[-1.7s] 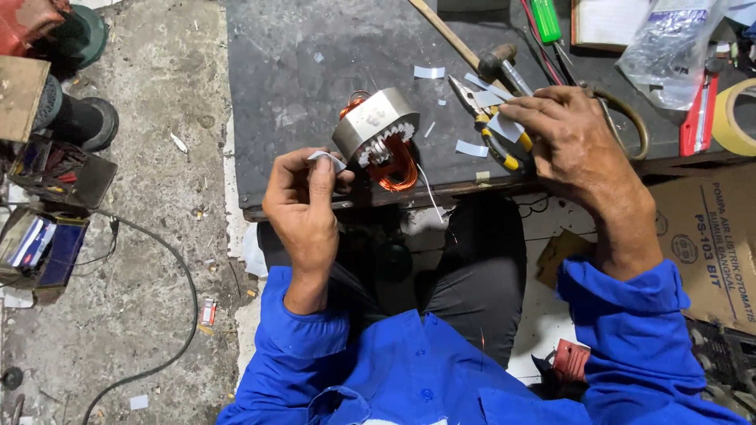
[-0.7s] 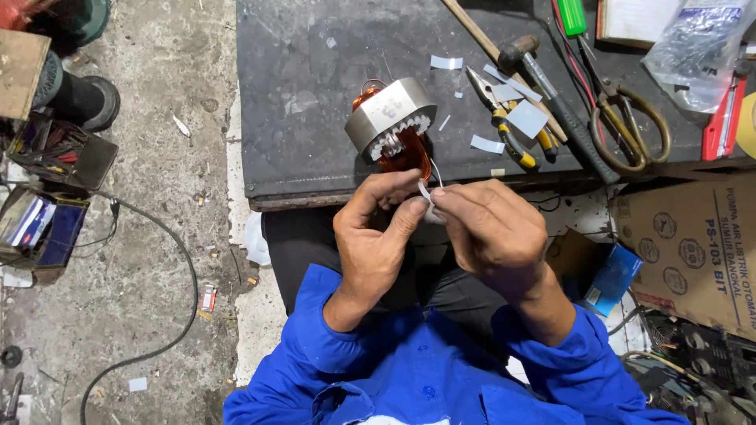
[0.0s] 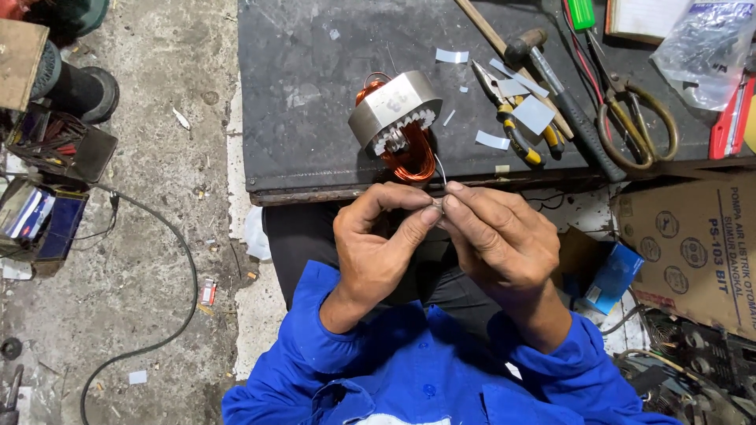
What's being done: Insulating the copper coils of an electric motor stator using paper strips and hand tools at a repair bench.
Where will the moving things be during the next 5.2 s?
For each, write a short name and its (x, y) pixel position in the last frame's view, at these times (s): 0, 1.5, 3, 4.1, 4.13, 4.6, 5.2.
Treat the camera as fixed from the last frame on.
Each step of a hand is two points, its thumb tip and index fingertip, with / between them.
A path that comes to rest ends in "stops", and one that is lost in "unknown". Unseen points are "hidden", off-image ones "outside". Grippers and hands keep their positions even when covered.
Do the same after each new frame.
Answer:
small white insulating paper strip: (438, 205) hidden hidden (447, 187) (449, 179) (415, 150) (394, 154)
left hand: (433, 210)/(425, 200) (452, 239)/(451, 233) (451, 230)/(454, 223) (387, 172)/(395, 166) (370, 164)/(378, 152) (345, 117)/(353, 72) (363, 130)/(373, 78)
right hand: (444, 208)/(436, 203) (451, 234)/(448, 233) (451, 231)/(452, 231) (462, 189)/(451, 183) (463, 184)/(453, 177) (427, 157)/(426, 153) (407, 162)/(407, 159)

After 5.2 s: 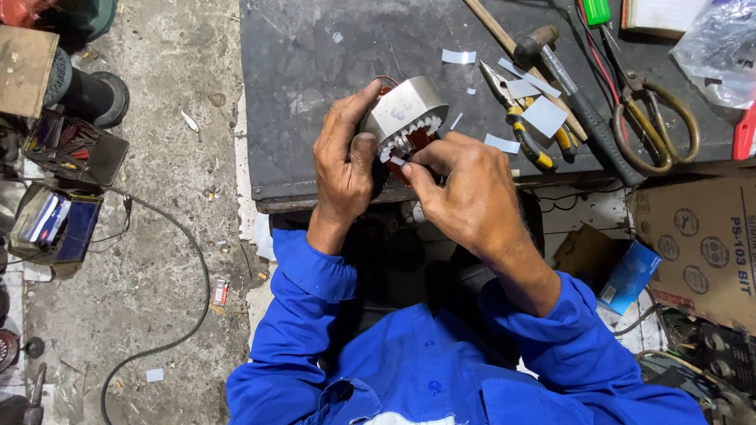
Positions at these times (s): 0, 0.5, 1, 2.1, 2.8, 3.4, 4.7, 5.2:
left hand: (365, 140)/(375, 85) (394, 142)/(377, 87) (363, 133)/(377, 95) (365, 129)/(377, 90) stops
right hand: (411, 169)/(412, 166) (406, 170)/(410, 171) (404, 169)/(412, 167) (396, 169)/(402, 172) (394, 188)/(406, 179) (404, 173)/(412, 178) (395, 177)/(396, 173) (394, 176)/(395, 174)

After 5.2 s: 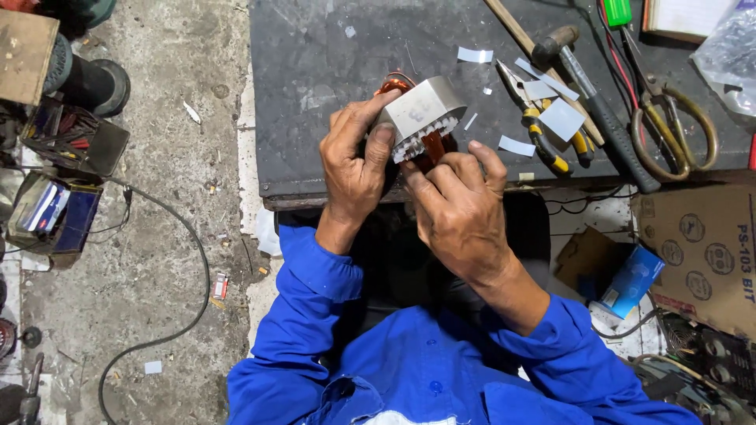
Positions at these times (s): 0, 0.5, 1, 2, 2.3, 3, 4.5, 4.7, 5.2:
steel motor stator with copper coils: (421, 118) (401, 120) (415, 119) (416, 129) stops
left hand: (389, 128)/(395, 88) (342, 83)/(351, 50) (393, 96)/(419, 73) (402, 114)/(411, 106) (415, 114)/(411, 101) (390, 101)/(411, 104) (396, 87)/(411, 89) (397, 87)/(412, 92) (392, 104)/(411, 95)
right hand: (410, 178)/(410, 176) (489, 177)/(483, 154) (476, 176)/(476, 146) (434, 167)/(444, 156) (435, 172)/(437, 160) (414, 204)/(421, 177) (465, 154)/(453, 156) (435, 159)/(446, 152) (441, 162)/(437, 168)

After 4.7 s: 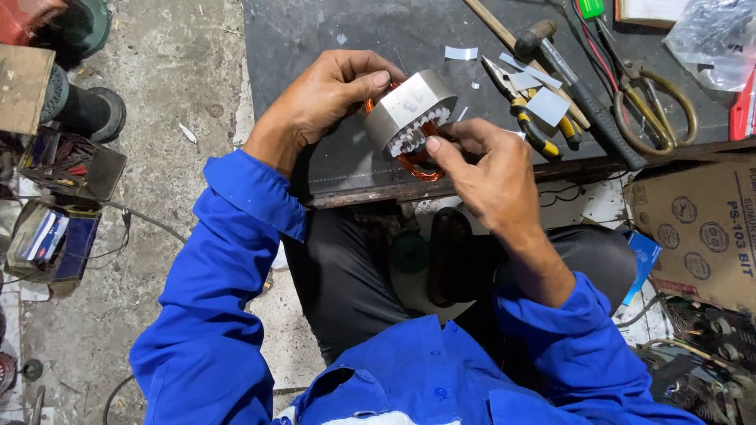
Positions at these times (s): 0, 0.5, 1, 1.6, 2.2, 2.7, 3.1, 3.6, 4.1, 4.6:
left hand: (391, 78)/(405, 83) (386, 96)/(405, 86) (392, 75)/(390, 91) (381, 95)/(371, 105) (382, 89)/(363, 111) (383, 87)/(364, 112) (384, 92)/(369, 110) (385, 92)/(380, 104) (380, 93)/(383, 103) (382, 99)/(392, 93)
right hand: (431, 142)/(441, 136) (438, 145)/(434, 151) (437, 149)/(441, 151) (457, 128)/(457, 127) (451, 148)/(466, 132) (492, 139)/(482, 132) (499, 137)/(492, 136) (450, 125)/(453, 125) (455, 122)/(470, 139) (453, 121)/(465, 132)

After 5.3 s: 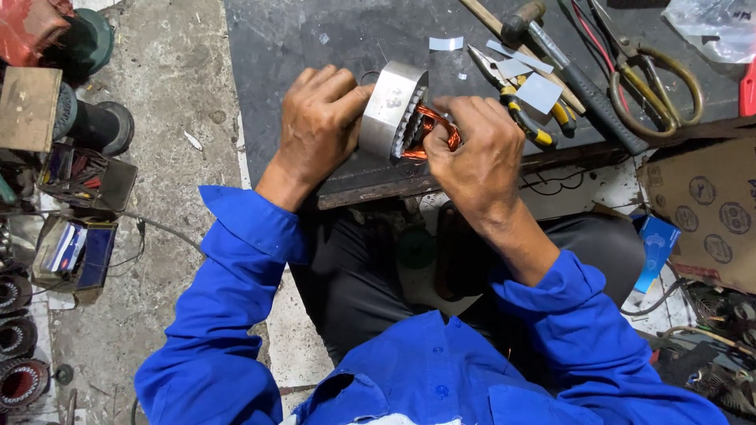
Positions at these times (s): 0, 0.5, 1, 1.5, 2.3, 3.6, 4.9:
left hand: (370, 94)/(370, 92) (359, 100)/(370, 91) (367, 102)/(378, 90) (365, 117)/(365, 76) (365, 111)/(362, 91) (339, 103)/(352, 72) (360, 93)/(370, 94)
right hand: (444, 129)/(437, 106) (438, 120)/(430, 100) (437, 114)/(430, 101) (433, 127)/(434, 110) (423, 151)/(422, 148) (429, 118)/(433, 84) (439, 119)/(431, 100)

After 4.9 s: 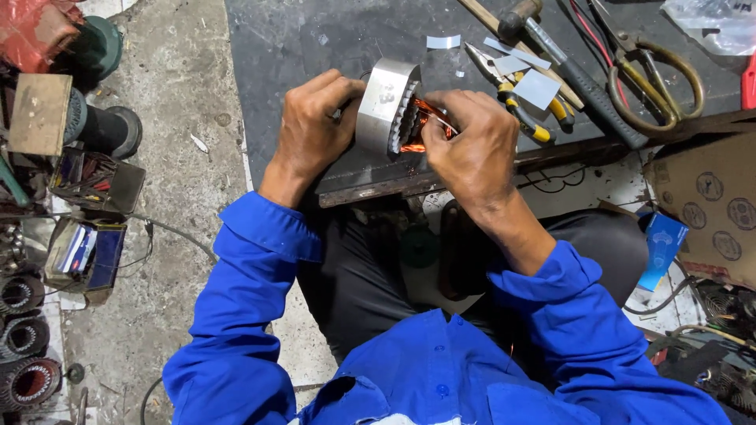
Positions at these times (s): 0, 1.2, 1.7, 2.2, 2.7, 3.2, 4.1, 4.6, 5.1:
left hand: (356, 91)/(366, 92) (363, 96)/(365, 97) (357, 98)/(362, 102) (351, 100)/(354, 105) (356, 85)/(360, 97) (358, 86)/(355, 97) (359, 87)/(358, 89) (358, 83)/(355, 99) (357, 89)/(360, 91)
right hand: (434, 116)/(426, 98) (427, 103)/(426, 95) (425, 102)/(425, 94) (427, 98)/(431, 104) (420, 98)/(431, 98) (420, 97)/(424, 94) (433, 103)/(428, 97) (414, 96)/(426, 86) (427, 99)/(429, 93)

